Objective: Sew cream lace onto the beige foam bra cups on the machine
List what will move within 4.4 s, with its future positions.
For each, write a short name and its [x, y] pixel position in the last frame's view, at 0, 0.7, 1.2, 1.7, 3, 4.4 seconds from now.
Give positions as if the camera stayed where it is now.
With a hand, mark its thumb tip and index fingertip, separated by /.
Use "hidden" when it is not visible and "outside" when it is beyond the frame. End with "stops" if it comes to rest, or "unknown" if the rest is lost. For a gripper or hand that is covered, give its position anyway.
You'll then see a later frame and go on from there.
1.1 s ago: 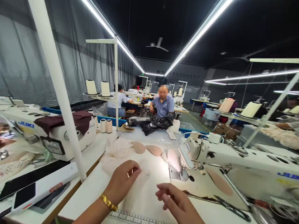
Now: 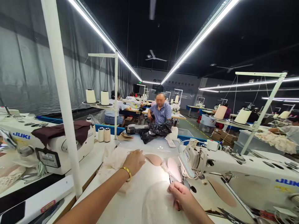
cream lace piece: [158, 204] [167, 208] [166, 213] [166, 163] [167, 171] [171, 164]
beige foam bra cup: [139, 154] [157, 176] [156, 210] [165, 174] [169, 175] [174, 168]
left hand: [145, 160]/[145, 154] [164, 171]/[158, 174] [175, 211]/[182, 192] [161, 177]/[160, 183] [178, 189]/[179, 195] [181, 180]/[180, 184]
right hand: [167, 183]/[169, 194] [177, 174]/[172, 187] [172, 204]/[170, 208] [182, 187]/[172, 186] [193, 195]/[187, 198] [192, 189]/[185, 188]

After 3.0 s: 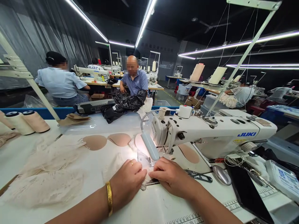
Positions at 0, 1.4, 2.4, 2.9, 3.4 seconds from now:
cream lace piece: [119, 166] [127, 151] [123, 154] stops
beige foam bra cup: [128, 164] [133, 154] [126, 156] stops
thin sewing thread: hidden hidden [162, 130] [161, 131] [150, 161]
left hand: [141, 174]/[144, 179] [147, 160]/[147, 164] [154, 139]/[164, 133] [153, 138]/[163, 148] [154, 174]/[144, 175]
right hand: [159, 173]/[152, 179] [159, 166]/[152, 166] [155, 164]/[151, 163] stops

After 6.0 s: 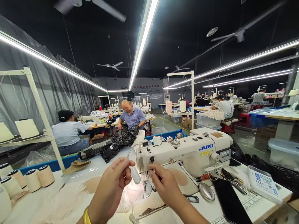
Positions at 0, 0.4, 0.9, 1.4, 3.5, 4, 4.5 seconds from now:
black thread snips: [191, 198] [191, 198] [191, 198] [191, 198] [191, 198] [181, 190] [160, 204]
thin sewing thread: [142, 165] [143, 165] [137, 167] [147, 178] outside [148, 197] [151, 200]
left hand: [132, 158]/[131, 163] [140, 154]/[138, 160] [131, 154]/[128, 162] [132, 190]/[135, 188] [157, 215]/outside [146, 200]/[145, 211] [149, 199]/[148, 209]
right hand: [150, 171]/[146, 170] [143, 170]/[140, 170] [141, 172]/[142, 174] [146, 173]/[150, 177] unknown

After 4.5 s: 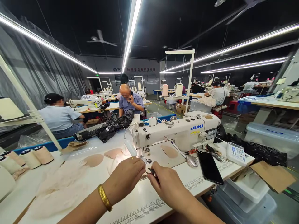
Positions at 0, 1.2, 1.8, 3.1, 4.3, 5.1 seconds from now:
black thread snips: [152, 172] [170, 165] stops
thin sewing thread: [146, 168] [140, 143] [140, 134] [145, 131] [141, 138] [139, 160]
left hand: [144, 167]/[143, 175] [131, 144]/[130, 143] [135, 138]/[132, 136] [135, 135]/[130, 137] [137, 138]/[138, 144] [131, 167]/[138, 170]
right hand: [150, 174]/[152, 175] [150, 143]/[148, 149] [150, 132]/[147, 136] [157, 131]/[153, 131] [149, 139]/[145, 141] [155, 155]/[152, 157]

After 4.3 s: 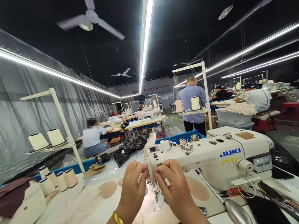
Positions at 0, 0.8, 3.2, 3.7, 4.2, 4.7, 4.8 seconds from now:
thin sewing thread: [151, 169] [153, 197] outside [162, 214] [161, 215] outside [163, 220]
left hand: [147, 169]/[148, 177] [143, 207]/[151, 214] outside outside outside [157, 220]/outside [156, 217]/outside
right hand: [161, 172]/[156, 175] [171, 196]/[169, 197] outside [160, 198]/[163, 197] [158, 216]/[166, 220] [169, 223]/outside [175, 216]/[175, 220]

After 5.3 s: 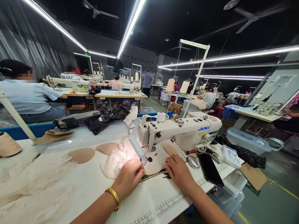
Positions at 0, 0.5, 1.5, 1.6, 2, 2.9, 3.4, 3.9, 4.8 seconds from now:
black thread snips: [165, 172] [161, 175] [167, 155] stops
thin sewing thread: [143, 167] [145, 166] [138, 159] [138, 159] [139, 158] [140, 159] stops
left hand: [140, 169]/[139, 175] [142, 169]/[140, 176] [133, 161]/[131, 166] unknown
right hand: [167, 166]/[166, 166] [162, 174]/[162, 178] [156, 168]/[153, 160] [150, 164]/[149, 160] [143, 157]/[146, 161] [142, 157]/[146, 162] [141, 158]/[144, 160] stops

